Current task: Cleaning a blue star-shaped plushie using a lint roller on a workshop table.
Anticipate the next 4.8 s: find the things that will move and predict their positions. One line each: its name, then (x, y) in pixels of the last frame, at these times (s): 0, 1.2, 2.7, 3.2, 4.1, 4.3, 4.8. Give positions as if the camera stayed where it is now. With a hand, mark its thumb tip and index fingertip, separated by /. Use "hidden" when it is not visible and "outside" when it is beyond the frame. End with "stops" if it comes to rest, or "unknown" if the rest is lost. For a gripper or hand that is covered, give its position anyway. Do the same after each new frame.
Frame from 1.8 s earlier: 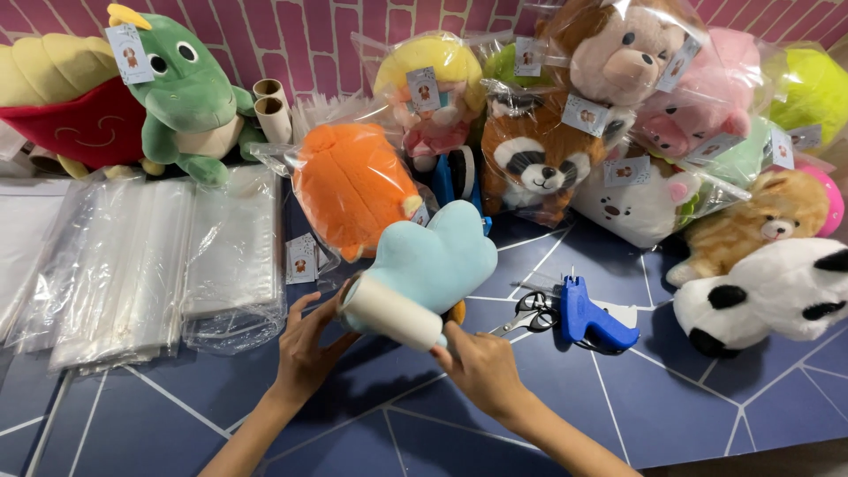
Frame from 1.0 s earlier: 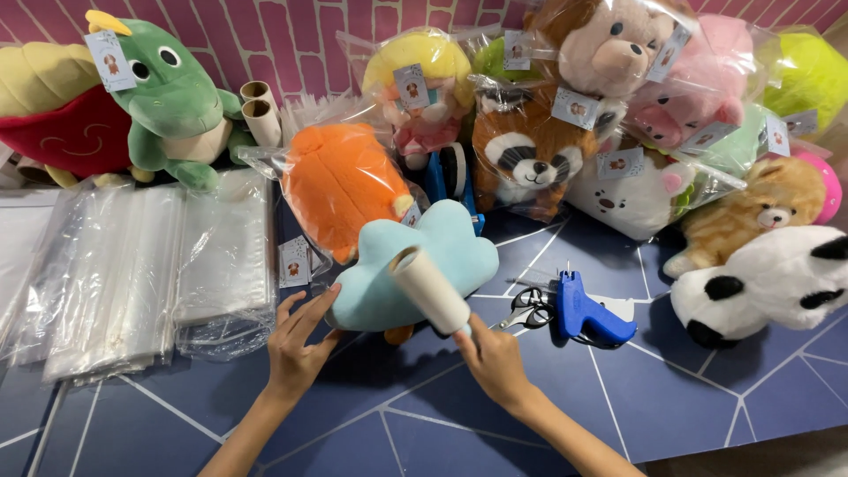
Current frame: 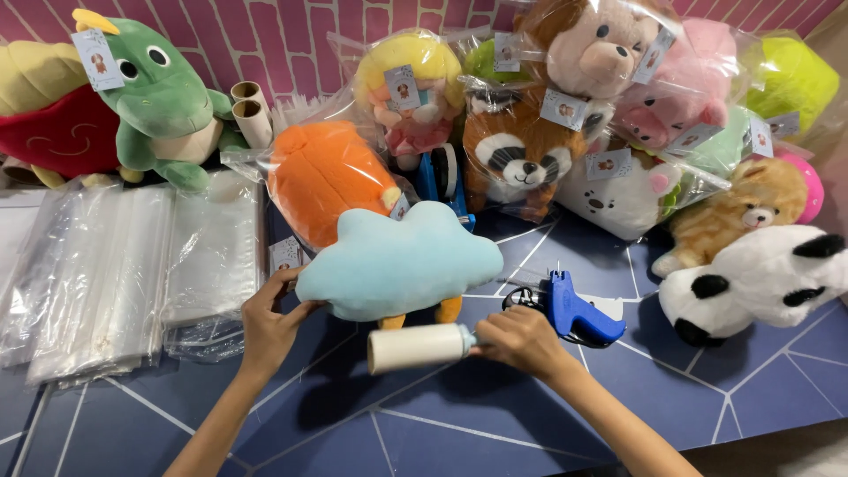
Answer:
lint roller with light blue handle: (420, 347) (433, 330) (452, 292) (443, 322) (437, 328) (435, 323) (460, 310)
right hand: (467, 345)/(492, 336) (474, 328)/(494, 318) (484, 310)/(503, 303) (480, 324)/(496, 315) (477, 330)/(492, 318) (473, 326)/(490, 318) (493, 325)/(507, 321)

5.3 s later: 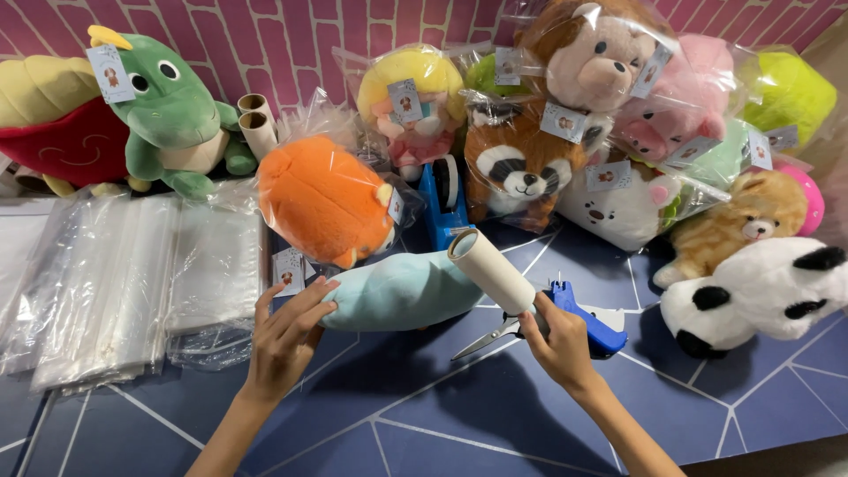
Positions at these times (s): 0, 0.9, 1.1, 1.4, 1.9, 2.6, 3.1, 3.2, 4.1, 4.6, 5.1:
light blue cloud plushie: (403, 290) (406, 293) (420, 311) (416, 302) stops
lint roller with light blue handle: (494, 274) (470, 289) (497, 281) (459, 291) (486, 271) (464, 281) (466, 276) (486, 265) (482, 290) (504, 289) (503, 292)
left hand: (326, 310)/(333, 309) (360, 338)/(334, 307) (364, 346)/(357, 303) (354, 342)/(347, 286) (367, 343)/(348, 286) (371, 342)/(349, 290) (366, 345)/(351, 292) (366, 344)/(350, 291) (367, 336)/(350, 288) (366, 339)/(340, 297) (364, 342)/(341, 302)
right hand: (524, 313)/(524, 308) (493, 342)/(487, 327) (512, 337)/(498, 342) (475, 343)/(482, 339) (497, 327)/(504, 333) (486, 342)/(487, 335) (482, 325)/(488, 329) (500, 315)/(500, 330) (494, 343)/(498, 338) (512, 340)/(516, 353) (510, 345)/(512, 347)

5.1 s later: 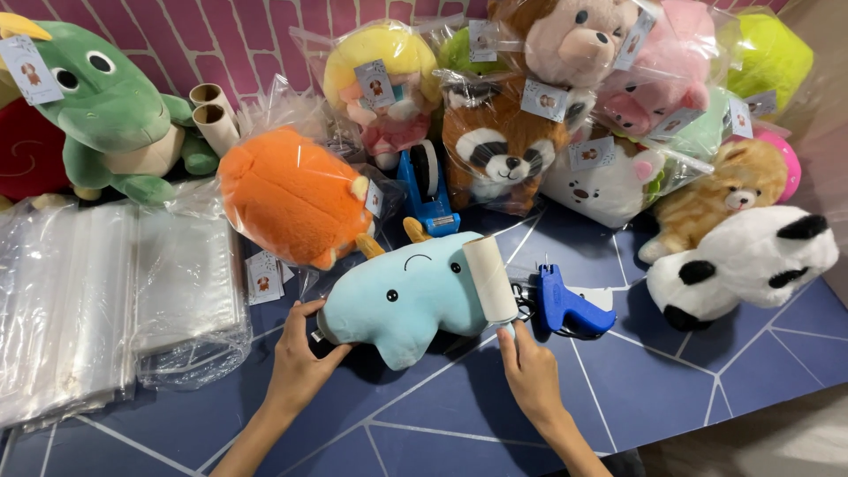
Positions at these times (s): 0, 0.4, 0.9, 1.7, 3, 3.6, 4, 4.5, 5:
lint roller with light blue handle: (492, 282) (417, 332) (402, 347) (483, 265) (463, 277) (455, 281) (461, 272) (418, 305) (418, 294)
right hand: (502, 336)/(504, 338) (453, 375)/(465, 360) (445, 385)/(460, 380) (500, 328)/(502, 331) (483, 341)/(487, 334) (478, 342)/(481, 333) (484, 333)/(482, 326) (455, 357)/(456, 341) (445, 343)/(442, 321)

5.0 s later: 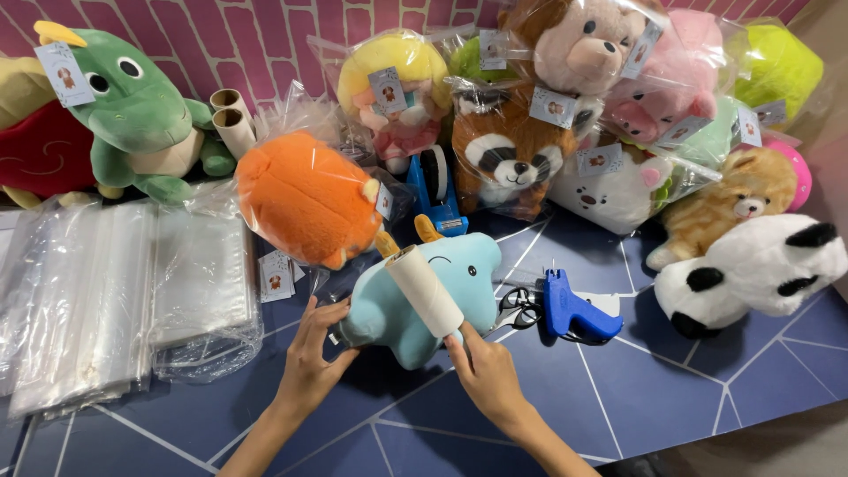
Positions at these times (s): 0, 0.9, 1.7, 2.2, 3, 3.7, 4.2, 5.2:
lint roller with light blue handle: (427, 293) (488, 280) (428, 315) (454, 290) (445, 326) (437, 336) (474, 294) (492, 292)
left hand: (361, 347)/(347, 314) (362, 342)/(338, 300) (366, 342)/(337, 302) (365, 342)/(338, 304) (362, 326)/(336, 319) (361, 327)/(330, 313) (359, 329)/(330, 306) (355, 329)/(330, 304)
right hand: (453, 341)/(450, 321) (498, 333)/(500, 338) (458, 365)/(463, 351) (473, 350)/(473, 346) (470, 378)/(465, 354) (473, 386)/(477, 380) (496, 347)/(495, 339) (508, 340)/(502, 344)

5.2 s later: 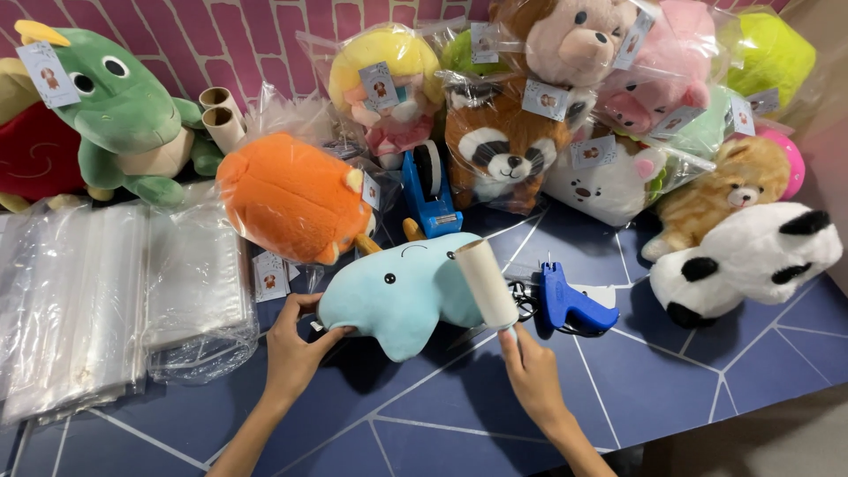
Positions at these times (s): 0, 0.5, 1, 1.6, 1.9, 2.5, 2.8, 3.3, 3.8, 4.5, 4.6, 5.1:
light blue cloud plushie: (404, 291) (407, 292) (412, 291) (415, 292) (415, 287) (409, 278) stops
lint roller with light blue handle: (488, 286) (476, 287) (477, 278) (471, 272) (437, 292) (466, 268) (456, 279) (418, 301) (461, 252) (475, 265) (507, 249) (444, 296)
left hand: (351, 327)/(324, 301) (353, 329)/(328, 302) (342, 335)/(327, 301) (345, 337)/(330, 309) (348, 334)/(331, 309) (346, 333)/(331, 318) (343, 331)/(330, 319) (341, 328)/(330, 318) (340, 330)/(329, 316) (341, 333)/(329, 316) (341, 333)/(328, 314) (345, 332)/(328, 307)
right hand: (504, 334)/(499, 337) (499, 334)/(499, 313) (499, 325)/(501, 326) (493, 320)/(494, 325) (468, 340)/(465, 323) (490, 324)/(486, 315) (484, 326)/(480, 313) (458, 344)/(456, 328) (486, 309)/(475, 313) (492, 314)/(485, 332) (513, 298)/(507, 324) (471, 339)/(463, 346)

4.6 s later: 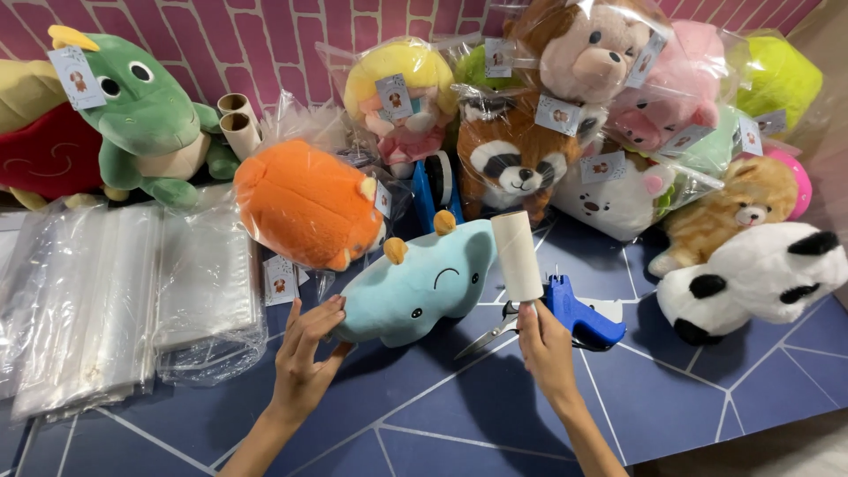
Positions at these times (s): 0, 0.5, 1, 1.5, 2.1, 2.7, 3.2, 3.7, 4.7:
light blue cloud plushie: (416, 284) (420, 280) (428, 285) (421, 288) (418, 297) (416, 302) (416, 304) (410, 295) (417, 278)
lint roller with light blue handle: (518, 260) (454, 305) (413, 333) (431, 315) (449, 301) (451, 303) (464, 293) (500, 278) (407, 332)
left hand: (352, 338)/(341, 319) (356, 337)/(341, 312) (360, 339)/(340, 315) (357, 337)/(335, 308) (362, 338)/(333, 304) (365, 337)/(334, 307) (367, 339)/(336, 307) (351, 333)/(329, 304) (349, 330)/(333, 317)
right hand: (523, 309)/(517, 334) (481, 348)/(472, 355) (451, 372)/(442, 346) (461, 358)/(453, 342) (472, 348)/(461, 339) (471, 353)/(461, 350) (481, 342)/(471, 346) (504, 328)/(498, 355) (448, 373)/(432, 361)

